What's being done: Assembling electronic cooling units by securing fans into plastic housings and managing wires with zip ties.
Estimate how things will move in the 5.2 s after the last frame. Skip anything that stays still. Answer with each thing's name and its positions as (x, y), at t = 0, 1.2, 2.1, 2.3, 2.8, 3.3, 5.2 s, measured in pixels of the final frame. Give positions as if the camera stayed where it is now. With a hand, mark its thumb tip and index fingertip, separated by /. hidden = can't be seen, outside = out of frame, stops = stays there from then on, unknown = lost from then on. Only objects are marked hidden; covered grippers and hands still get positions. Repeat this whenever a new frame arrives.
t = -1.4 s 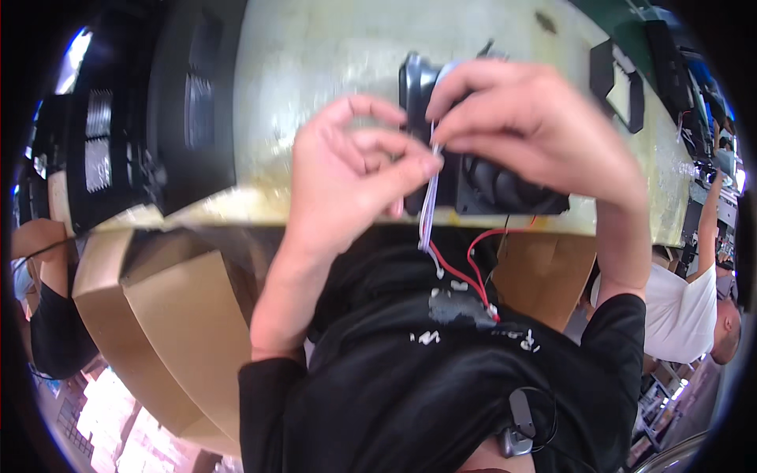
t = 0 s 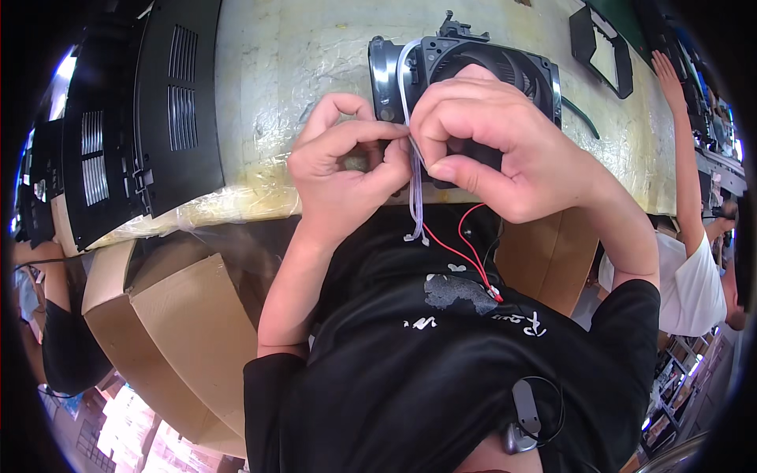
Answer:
black fan and heatsink assembly: (473, 101) (473, 101) (473, 101) (473, 101) (473, 101) (515, 102) (539, 193)
green-handled cutting pliers: (580, 116) (615, 114) (452, 142) (446, 148) (582, 130) stops
white zip tie: (410, 132) (403, 130) (394, 125) (318, 128) hidden hidden hidden
left hand: (397, 137)/(401, 127) (387, 140)/(383, 123) (377, 125)/(376, 123) (358, 111)/(355, 113) (276, 222)/(268, 219) (571, 159)/(566, 90) (390, 60)/(305, 53)
right hand: (448, 168)/(455, 161) (587, 139)/(585, 90) (533, 187)/(475, 121) (536, 186)/(476, 125) (588, 114)/(608, 93) (444, 159)/(418, 98) (631, 214)/(624, 178)

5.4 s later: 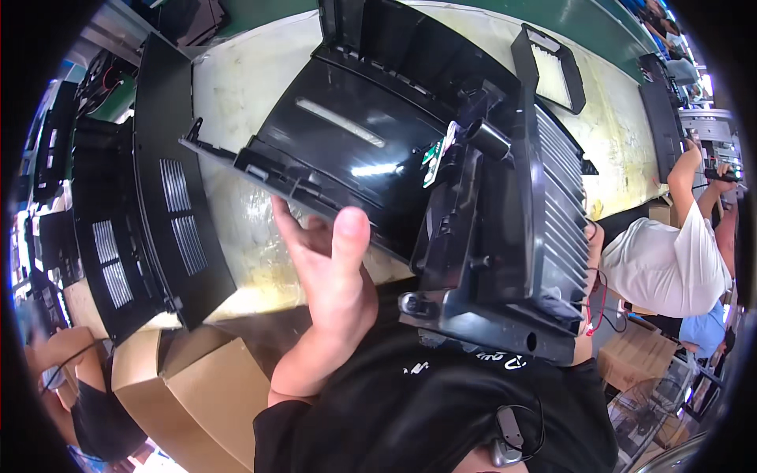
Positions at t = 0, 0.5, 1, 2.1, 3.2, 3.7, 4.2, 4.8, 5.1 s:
black fan and heatsink assembly: (515, 219) (501, 200) (492, 200) (480, 183) outside outside stops
black plastic housing: (367, 142) (371, 147) (364, 161) (402, 116) outside stops
black plastic housing: hidden hidden hidden outside outside outside hidden (198, 159) (183, 179)
left hand: (356, 207)/(289, 176) (358, 229)/(304, 182) (349, 222)/(314, 180) (411, 214)/(320, 174) outside outside unknown
right hand: (610, 233)/(578, 201) (553, 208)/(516, 185) (553, 205)/(519, 180) (604, 201)/(597, 177) outside outside outside outside (178, 14)/(193, 29)

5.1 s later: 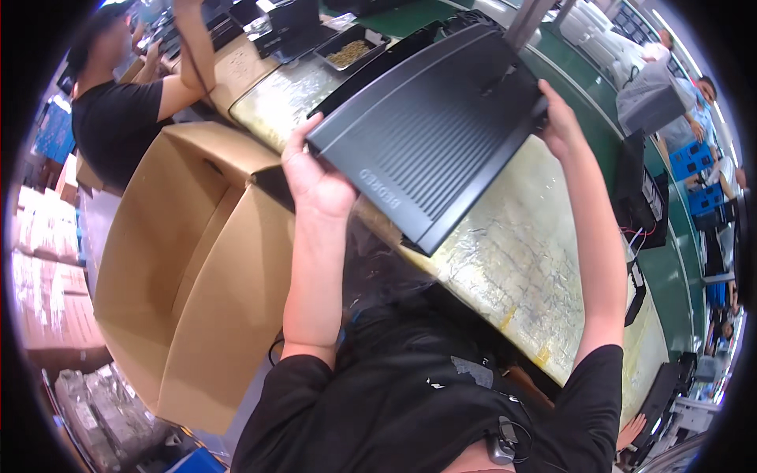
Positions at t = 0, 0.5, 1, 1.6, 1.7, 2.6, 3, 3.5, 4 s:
black fan and heatsink assembly: (470, 21) (470, 21) (475, 29) (580, 74) (595, 88) (581, 356) (577, 345) (576, 287) (573, 285)
left hand: (313, 116)/(331, 111) (276, 138)/(328, 118) (257, 219)/(275, 205) (273, 313)/(300, 314) (301, 345)/(319, 348) (525, 368)/(564, 293) (530, 322)/(543, 308) (545, 267)/(541, 230) (546, 262)/(539, 232)
right hand: (539, 79)/(525, 90) (553, 66)/(551, 75) (490, 36)/(480, 44) (583, 94)/(580, 94) (599, 110)/(593, 106) (569, 395)/(581, 360) (552, 377)/(556, 353) (533, 330)/(530, 306) (625, 306)/(625, 305)

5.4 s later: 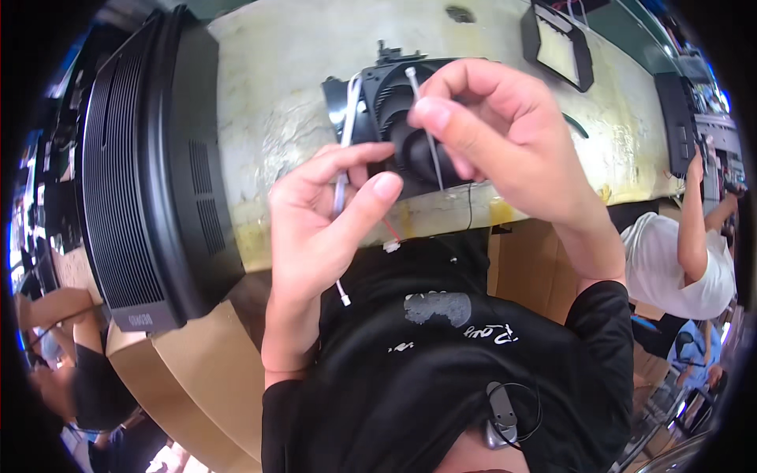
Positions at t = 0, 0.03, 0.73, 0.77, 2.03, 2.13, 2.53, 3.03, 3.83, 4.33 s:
white zip tie: (426, 124) (416, 127) (443, 92) (444, 94) (353, 132) (355, 136) (349, 150) (350, 172) (363, 139) (361, 141)
left hand: (382, 182)/(380, 154) (386, 180)/(385, 150) (330, 156)/(334, 125) (335, 156)/(338, 126) (323, 168)/(332, 142) (316, 166)/(331, 143) (331, 171)/(346, 147) (356, 187)/(354, 152) (345, 161)/(361, 148) (359, 157)/(360, 136)
right hand: (435, 103)/(429, 108) (414, 116)/(409, 119) (390, 54)/(381, 47) (386, 54)/(379, 49) (344, 105)/(329, 99) (344, 101)/(324, 84) (355, 110)/(329, 95) (376, 135)/(363, 123) (373, 131)/(356, 122) (363, 124)/(344, 115)

